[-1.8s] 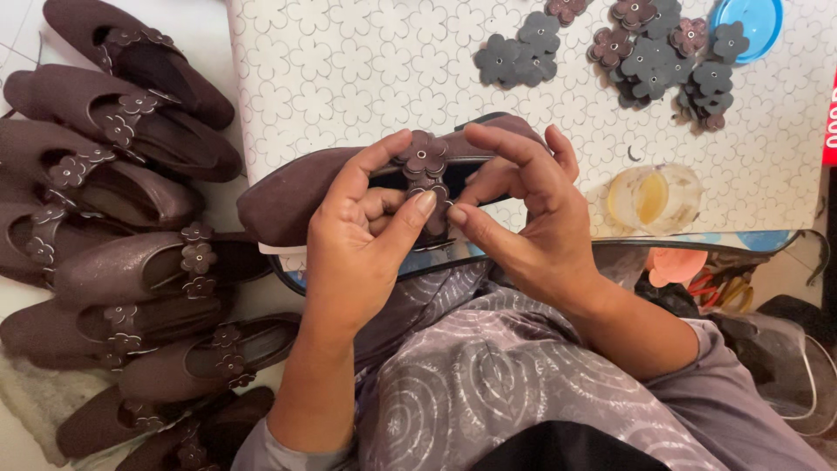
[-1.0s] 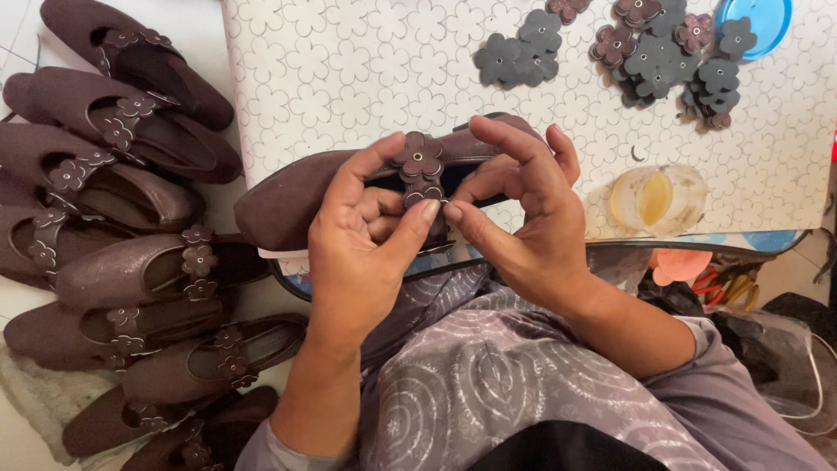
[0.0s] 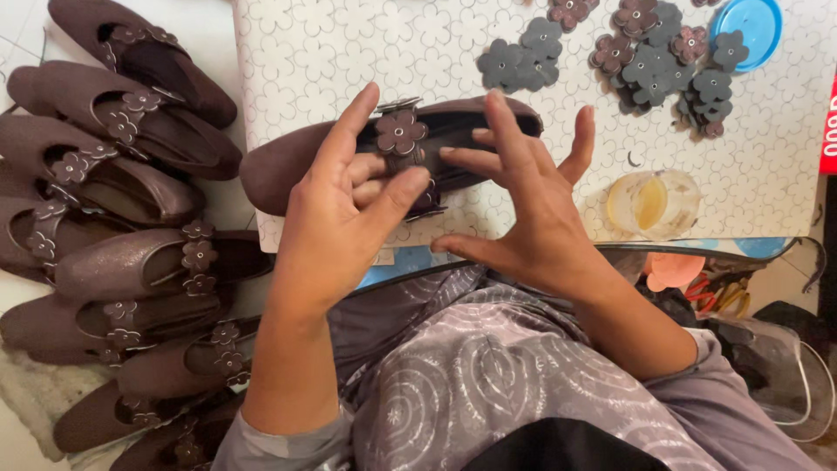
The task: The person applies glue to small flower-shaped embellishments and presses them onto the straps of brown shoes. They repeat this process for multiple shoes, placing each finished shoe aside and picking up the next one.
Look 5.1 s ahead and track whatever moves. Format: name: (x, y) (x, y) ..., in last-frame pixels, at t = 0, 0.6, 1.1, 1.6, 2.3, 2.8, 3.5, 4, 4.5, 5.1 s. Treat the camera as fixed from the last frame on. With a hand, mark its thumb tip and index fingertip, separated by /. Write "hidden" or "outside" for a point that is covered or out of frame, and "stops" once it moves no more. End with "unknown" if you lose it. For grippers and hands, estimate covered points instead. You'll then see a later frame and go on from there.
brown shoe with flower-decorated strap: (390, 157) (392, 153) (409, 157) (406, 124) (427, 112) (240, 322) (228, 416) hidden hidden hidden
brown shoe with strap: hidden hidden hidden outside outside outside outside outside outside (390, 162)
left hand: (415, 180)/(372, 94) (422, 184)/(346, 70) (456, 124)/outside (411, 163)/(385, 112) (410, 230)/(271, 183) (162, 396)/(177, 364) (125, 460)/(130, 460) (195, 73)/outside (282, 21)/outside (347, 226)/(302, 189)
right hand: (435, 244)/(504, 96) (418, 217)/(483, 90) (498, 259)/(678, 158) (443, 143)/(468, 88) (472, 133)/(507, 59) (310, 326)/(274, 220) (381, 346)/(347, 269) (620, 407)/(616, 317) (721, 230)/(807, 171) (690, 130)/(818, 52)

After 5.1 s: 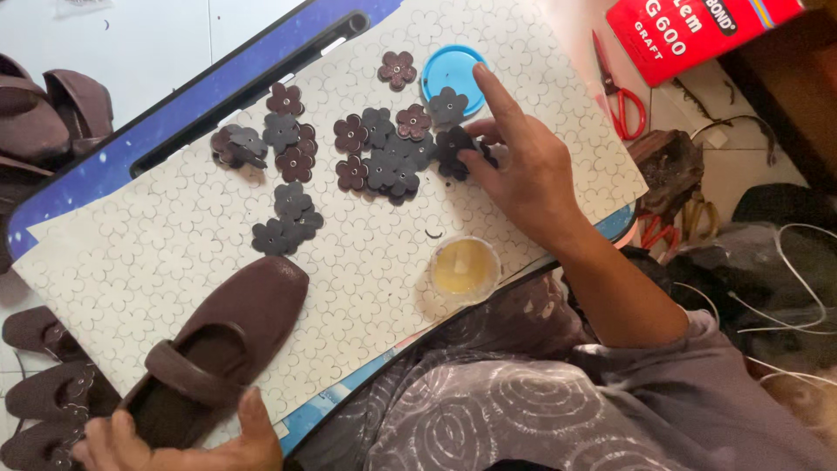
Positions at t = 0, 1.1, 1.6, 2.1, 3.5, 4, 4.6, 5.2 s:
brown shoe with strap: (209, 360) (204, 362) (204, 362) (204, 362) (204, 362) (204, 362) (204, 362) (234, 376)
small leather flower: (455, 148) (394, 304) (409, 298) (420, 321) (411, 315) (414, 333) (359, 379) (259, 415)
left hand: (249, 393)/(177, 403) (397, 308)/(385, 287) (400, 310)/(379, 272) (405, 339)/(376, 290) (398, 329)/(360, 283) (400, 347)/(361, 295) (344, 381)/(325, 322) (249, 413)/(226, 418)
right hand: (462, 158)/(480, 69) (444, 323)/(455, 256) (480, 364)/(492, 312) (453, 335)/(420, 325) (480, 360)/(492, 317) (441, 329)/(416, 323) (380, 361)/(349, 344) (283, 398)/(234, 339)

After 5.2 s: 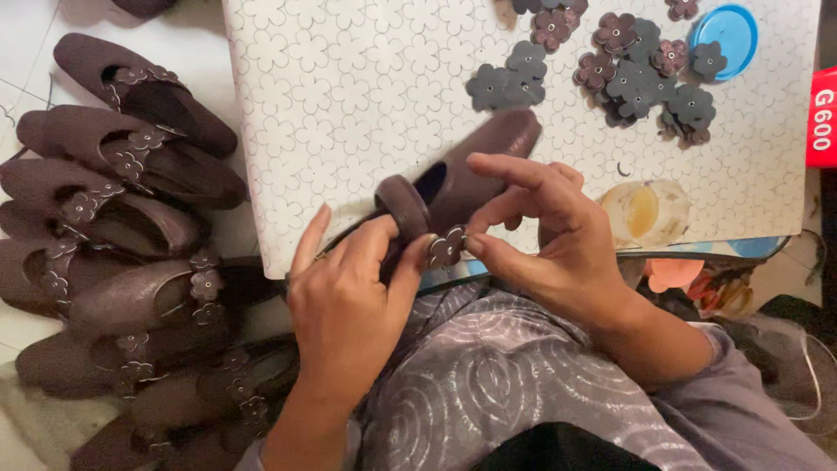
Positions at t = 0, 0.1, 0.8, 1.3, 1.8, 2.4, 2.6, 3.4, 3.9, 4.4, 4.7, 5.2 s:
brown shoe with strap: (418, 203) (420, 210) (425, 209) (424, 208) (425, 205) (429, 207) (428, 213) (374, 176) (383, 180) stops
small leather flower: (446, 247) (446, 246) (433, 245) (431, 246) (422, 238) (431, 247) (428, 246) (394, 122) (394, 129) stops
small leather flower: (708, 59) (708, 59) (708, 59) (708, 59) (708, 59) (708, 59) (708, 59) (708, 59) (714, 74) (690, 179) (618, 218) (542, 238)
left hand: (423, 243)/(398, 237) (426, 253)/(411, 242) (447, 254)/(422, 241) (443, 250)/(421, 246) (434, 234)/(409, 245) (449, 250)/(406, 254) (447, 246)/(406, 265) (445, 178)/(397, 129) (588, 232)/(589, 185) (637, 226)/(638, 181) (633, 215)/(630, 194) (548, 242)/(546, 219)
right hand: (476, 243)/(480, 160) (475, 247)/(476, 161) (459, 249)/(461, 168) (455, 247)/(454, 165) (463, 237)/(468, 155) (502, 242)/(515, 163) (498, 249)/(513, 174) (702, 142)/(808, 73) (681, 135)/(794, 60) (723, 190)/(809, 131) (686, 235)/(733, 202) (614, 250)/(652, 210)

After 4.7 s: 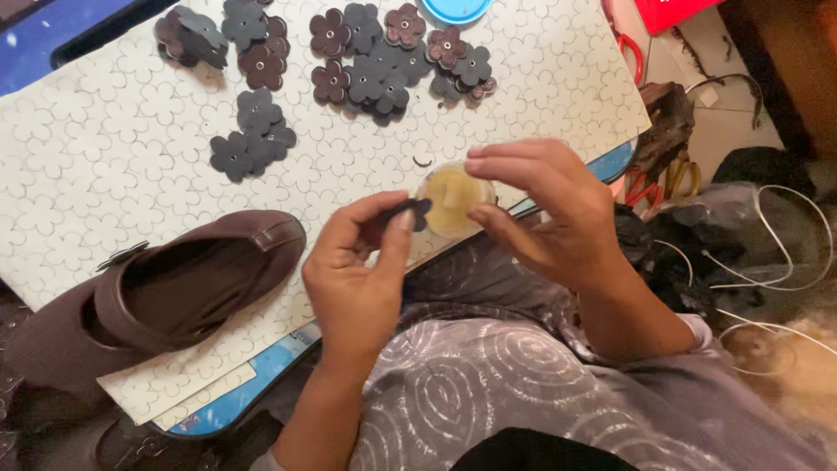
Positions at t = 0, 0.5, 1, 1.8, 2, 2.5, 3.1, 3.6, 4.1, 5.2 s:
brown shoe with strap: (157, 301) (157, 301) (157, 301) (157, 301) (157, 301) (157, 301) (157, 301) (157, 301) (157, 301) (150, 351)
small leather flower: (124, 255) (124, 255) (124, 255) (124, 255) (124, 255) (124, 255) (124, 255) (124, 255) (124, 255) (100, 313)
small leather flower: (413, 213) (377, 253) (375, 250) (397, 258) (399, 263) (385, 275) (363, 283) (309, 336) (211, 348) (173, 371)
left hand: (405, 215)/(395, 193) (371, 261)/(363, 238) (367, 258)/(361, 235) (381, 274)/(364, 226) (383, 281)/(363, 233) (370, 286)/(344, 237) (348, 294)/(321, 244) (307, 332)/(300, 277) (175, 360)/(147, 342) (230, 389)/(184, 374)
right hand: (470, 209)/(477, 165) (432, 243)/(452, 183) (427, 231)/(454, 169) (449, 299)/(431, 276) (428, 269)/(399, 260) (418, 275)/(391, 266) (410, 283)/(379, 276) (336, 306)/(299, 315) (261, 322)/(190, 277) (226, 348)/(155, 285)

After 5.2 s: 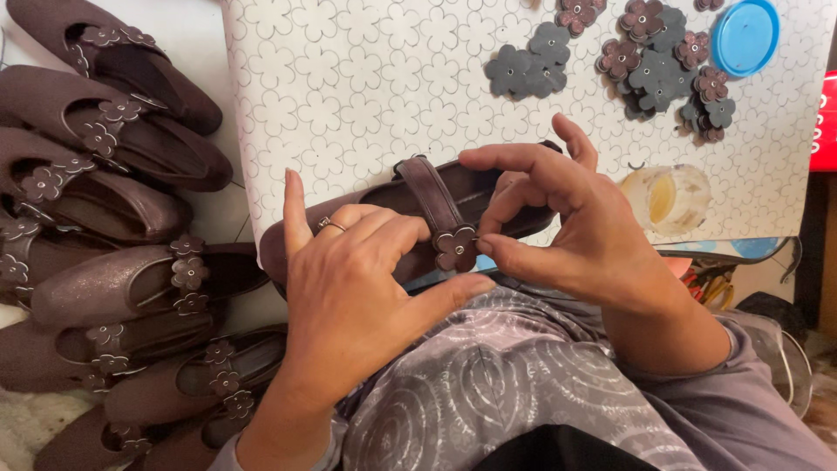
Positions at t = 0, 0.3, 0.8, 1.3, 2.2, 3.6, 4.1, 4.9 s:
brown shoe with strap: (412, 220) (410, 219) (420, 233) (429, 251) (409, 262) (399, 167) stops
small leather flower: (411, 162) (408, 162) (416, 178) (425, 206) (411, 213) (392, 112) stops
small leather flower: (456, 249) (453, 246) (454, 277) (448, 303) hidden (434, 219) stops
small leather flower: (711, 84) (711, 84) (711, 84) (711, 84) (711, 84) (552, 232) (530, 236) (564, 258)
left hand: (487, 290)/(425, 257) (462, 254)/(423, 256) (453, 285)/(420, 277) (441, 286)/(423, 282) (435, 302)/(400, 313) (585, 227)/(588, 215) (559, 234)/(556, 206) (584, 266)/(584, 207)
right hand: (488, 252)/(470, 164) (484, 251)/(467, 171) (483, 297)/(468, 192) (457, 304)/(483, 225) (561, 336)/(596, 265) (666, 252)/(721, 210) (643, 250)/(682, 217) (652, 287)/(652, 268)

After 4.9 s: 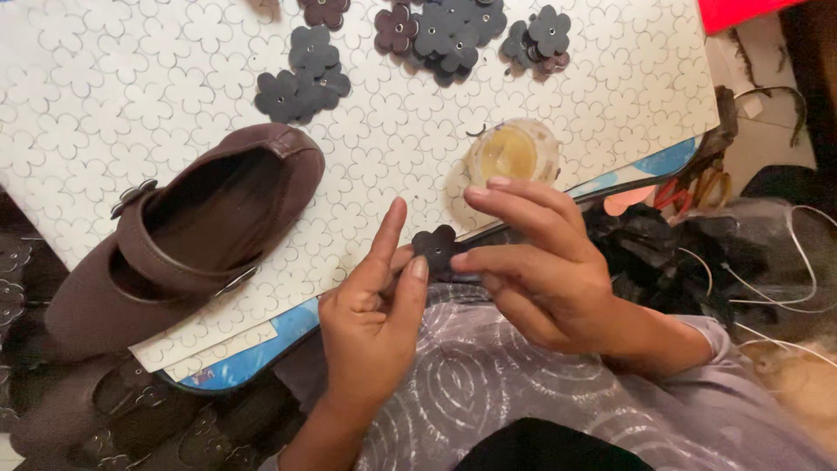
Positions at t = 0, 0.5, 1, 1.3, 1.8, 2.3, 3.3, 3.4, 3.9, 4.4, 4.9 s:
brown shoe with strap: (186, 242) (186, 242) (186, 242) (186, 242) (186, 242) (186, 242) (186, 242) (186, 242) (186, 242) (140, 254) (160, 237)
small leather flower: (133, 198) (133, 198) (133, 198) (133, 198) (133, 198) (133, 198) (133, 198) (133, 198) (133, 198) (93, 193) (119, 171)
small leather flower: (235, 281) (235, 281) (235, 281) (235, 281) (235, 281) (235, 281) (235, 281) (235, 281) (235, 281) (180, 291) (206, 264)
small leather flower: (435, 247) (436, 258) (434, 258) (414, 259) (411, 259) (418, 257) (412, 268) (410, 273) (341, 276) (240, 211) (234, 181)
left hand: (418, 269)/(394, 207) (410, 275)/(379, 214) (406, 271)/(379, 215) (388, 274)/(364, 220) (390, 273)/(376, 228) (397, 267)/(382, 223) (378, 281)/(356, 228) (369, 288)/(350, 237) (240, 317)/(248, 294) (33, 296)/(54, 214) (131, 246)/(59, 170)
right hand: (489, 271)/(465, 258) (475, 271)/(449, 265) (468, 280)/(437, 270) (519, 232)/(503, 204) (473, 220)/(510, 171) (494, 268)/(533, 224) (453, 294)/(425, 282) (452, 280)/(427, 271) (310, 297)/(257, 254) (138, 264)/(56, 183) (142, 239)/(78, 154)

